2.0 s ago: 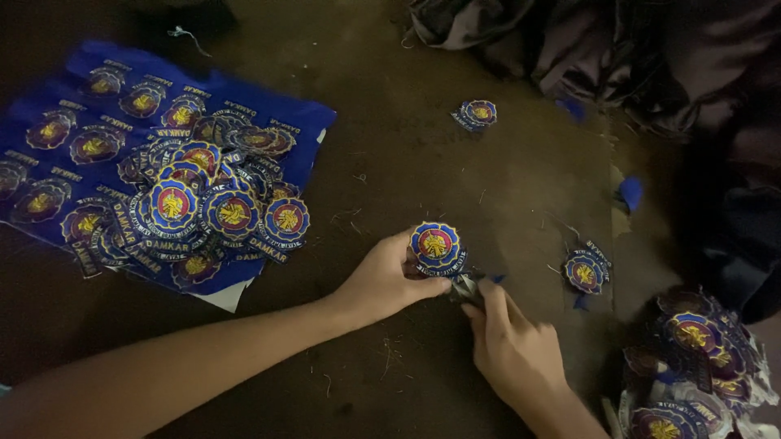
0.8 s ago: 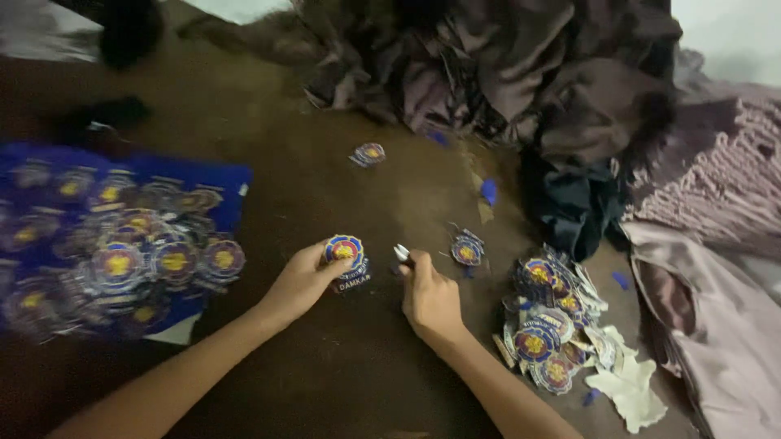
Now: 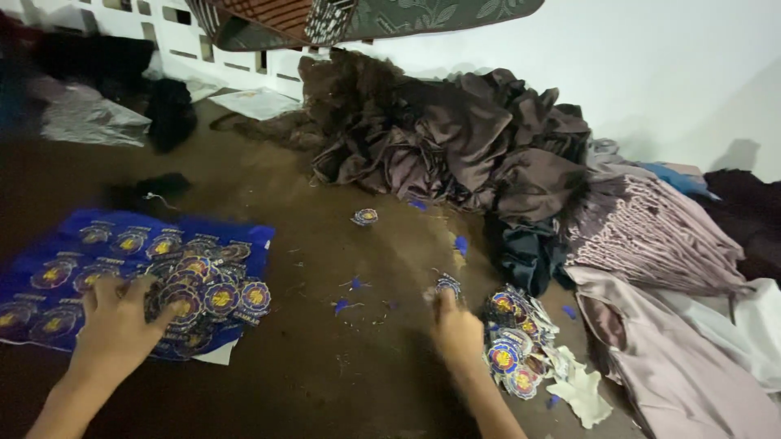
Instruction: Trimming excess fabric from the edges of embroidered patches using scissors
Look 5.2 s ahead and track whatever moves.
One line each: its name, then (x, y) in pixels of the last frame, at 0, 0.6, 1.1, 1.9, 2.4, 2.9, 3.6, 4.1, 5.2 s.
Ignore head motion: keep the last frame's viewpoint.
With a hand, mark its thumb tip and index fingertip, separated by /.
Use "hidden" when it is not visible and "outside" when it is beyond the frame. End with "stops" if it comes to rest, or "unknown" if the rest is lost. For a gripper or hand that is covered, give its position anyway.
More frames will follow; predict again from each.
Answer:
small thread snip scissors: (433, 296) (462, 283) (461, 186) (449, 196) (466, 178) (458, 185) (446, 184) (443, 206) (404, 183)
blue embroidered DAMKAR patch: (181, 307) (198, 306) stops
blue embroidered DAMKAR patch: (448, 288) (453, 284) (425, 174) (381, 162) (411, 151) (391, 146) (384, 147) (382, 118) (374, 113)
left hand: (178, 308)/(154, 279) (260, 343)/(266, 329) (382, 222)/(360, 199) (379, 189)/(373, 146) (343, 176)/(350, 172) (363, 154)/(373, 144) (372, 152)/(374, 150) (376, 150)/(376, 137) (361, 138)/(371, 139)
right hand: (435, 307)/(446, 300) (451, 290)/(471, 287) (437, 180)/(435, 177) (416, 205)/(419, 196) (437, 178)/(442, 175) (430, 187)/(427, 185) (417, 189)/(418, 188) (425, 226)/(440, 198) (390, 193)/(414, 178)

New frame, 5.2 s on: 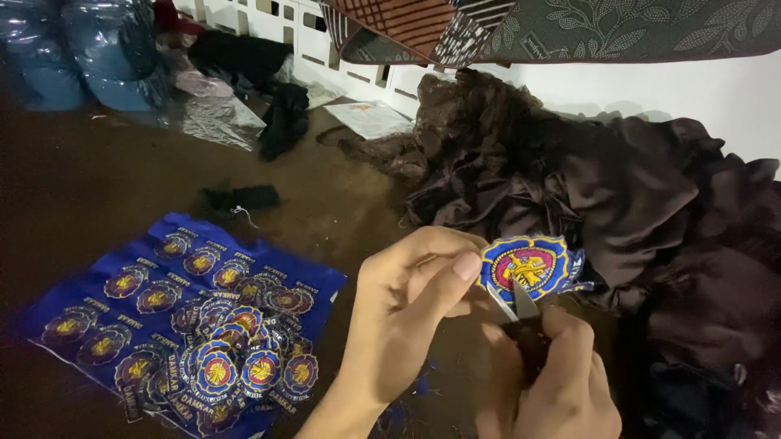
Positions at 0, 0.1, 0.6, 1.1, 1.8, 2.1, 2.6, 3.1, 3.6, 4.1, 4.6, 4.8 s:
small thread snip scissors: (524, 323) (520, 323) (522, 327) (510, 342) (517, 327) (520, 322) (614, 381) (612, 364) (529, 314) (526, 319) (529, 318) (545, 316)
blue embroidered DAMKAR patch: (528, 270) (526, 272) (520, 275) (522, 288) (528, 273) (529, 276) (514, 295) (545, 284) (533, 271) (529, 279) (536, 285) (532, 277)
left hand: (473, 263)/(489, 263) (471, 267)/(484, 266) (488, 308)/(490, 250) (475, 274)/(479, 256) (472, 278)/(482, 266) (470, 274)/(481, 258) (476, 275)/(483, 260) (503, 299)/(512, 275) (486, 292)/(497, 275) (487, 293)/(501, 285) (494, 304)/(503, 289) (486, 289)/(494, 281)
right hand: (495, 332)/(543, 320) (493, 333)/(541, 321) (498, 337)/(532, 324) (492, 348)/(517, 331) (497, 339)/(527, 307) (513, 337)/(525, 317) (543, 339)/(555, 312) (560, 323)/(560, 316) (502, 318)/(544, 311) (506, 314)/(529, 313) (527, 323)/(528, 313) (520, 313)/(548, 314)

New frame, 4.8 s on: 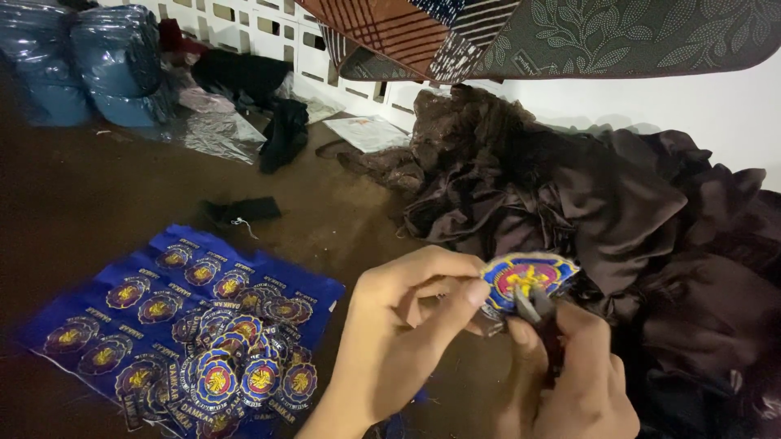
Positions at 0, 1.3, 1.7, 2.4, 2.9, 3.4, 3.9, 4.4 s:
small thread snip scissors: (541, 318) (523, 322) (522, 319) (517, 320) (523, 323) (523, 321) (522, 329) (466, 354)
blue embroidered DAMKAR patch: (527, 279) (509, 267) (509, 269) (509, 272) (506, 276) (495, 278) (493, 291) (459, 322)
left hand: (483, 291)/(491, 283) (468, 281)/(479, 263) (468, 284)/(475, 277) (468, 284)/(476, 272) (473, 287)/(483, 269) (466, 296)/(469, 278) (464, 315)/(472, 290) (431, 343)/(438, 322)
right hand: (516, 315)/(544, 316) (501, 334)/(533, 315) (498, 331)/(531, 312) (492, 329)/(529, 309) (505, 336)/(532, 315) (504, 338)/(525, 318) (513, 358)/(522, 325) (470, 382)/(483, 350)

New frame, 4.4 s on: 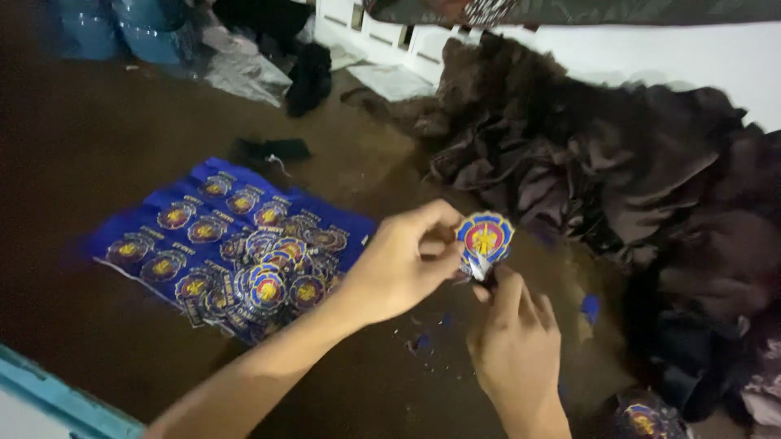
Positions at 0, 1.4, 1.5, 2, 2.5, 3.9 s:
small thread snip scissors: (486, 276) (444, 345) (441, 345) (440, 351) (460, 350) (449, 350)
blue embroidered DAMKAR patch: (484, 240) (427, 306) (425, 307) (428, 312) stops
left hand: (458, 260)/(465, 241) (414, 319)/(412, 310) (413, 316)/(412, 309) (413, 321)/(417, 312) (412, 319)/(416, 313) (415, 326)/(426, 321)
right hand: (488, 300)/(501, 271) (444, 353)/(451, 341) (442, 351)/(449, 343) (445, 361)/(451, 349) (459, 360)/(463, 359) (456, 360)/(457, 341)

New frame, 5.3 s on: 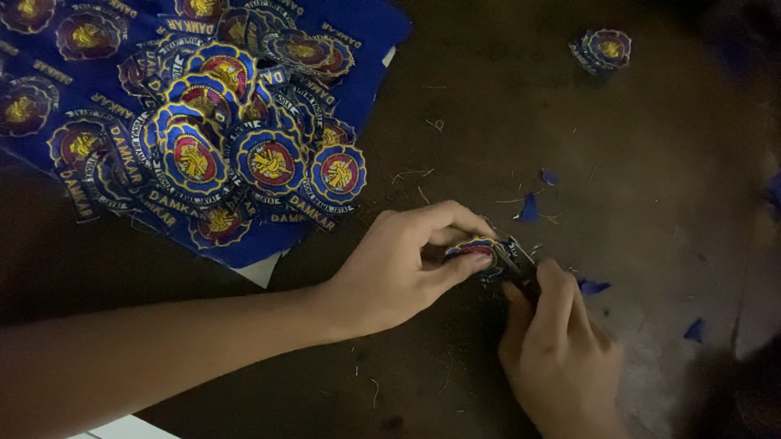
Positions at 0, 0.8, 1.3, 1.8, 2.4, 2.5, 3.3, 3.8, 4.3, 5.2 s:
small thread snip scissors: (520, 271) (519, 272) (513, 271) (514, 271) (508, 273) (525, 268) (572, 297) (498, 288) (501, 282) (495, 278)
blue embroidered DAMKAR patch: (477, 255) (479, 254) (475, 266) (476, 266) (480, 274) (481, 272) (499, 245) (478, 212) (484, 216) (474, 215)
left hand: (482, 267)/(488, 241) (483, 270)/(485, 244) (484, 279)/(486, 256) (483, 272)/(481, 258) (488, 279)/(485, 266) (487, 279)/(491, 259) (470, 298)/(489, 252) (472, 261)/(472, 221) (474, 267)/(480, 227) (474, 265)/(473, 219)
right hand: (521, 291)/(547, 265) (523, 292)/(546, 270) (518, 290)/(546, 271) (519, 296)/(535, 272) (516, 289)/(523, 284) (526, 287)/(534, 280) (530, 279)/(522, 280) (490, 295)/(521, 275) stops

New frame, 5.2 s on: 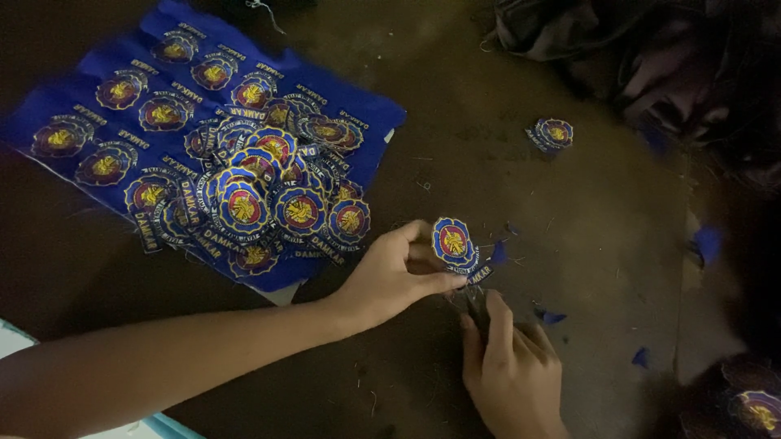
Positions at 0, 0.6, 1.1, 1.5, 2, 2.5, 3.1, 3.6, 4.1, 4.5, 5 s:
left hand: (455, 288)/(454, 252) (453, 286)/(451, 252) (453, 290)/(453, 251) (451, 293)/(454, 255) (450, 296)/(456, 258) (448, 290)/(460, 255) (449, 290)/(461, 256) (449, 288)/(457, 255) (448, 289)/(459, 257) (450, 291)/(462, 260) (453, 298)/(466, 264)

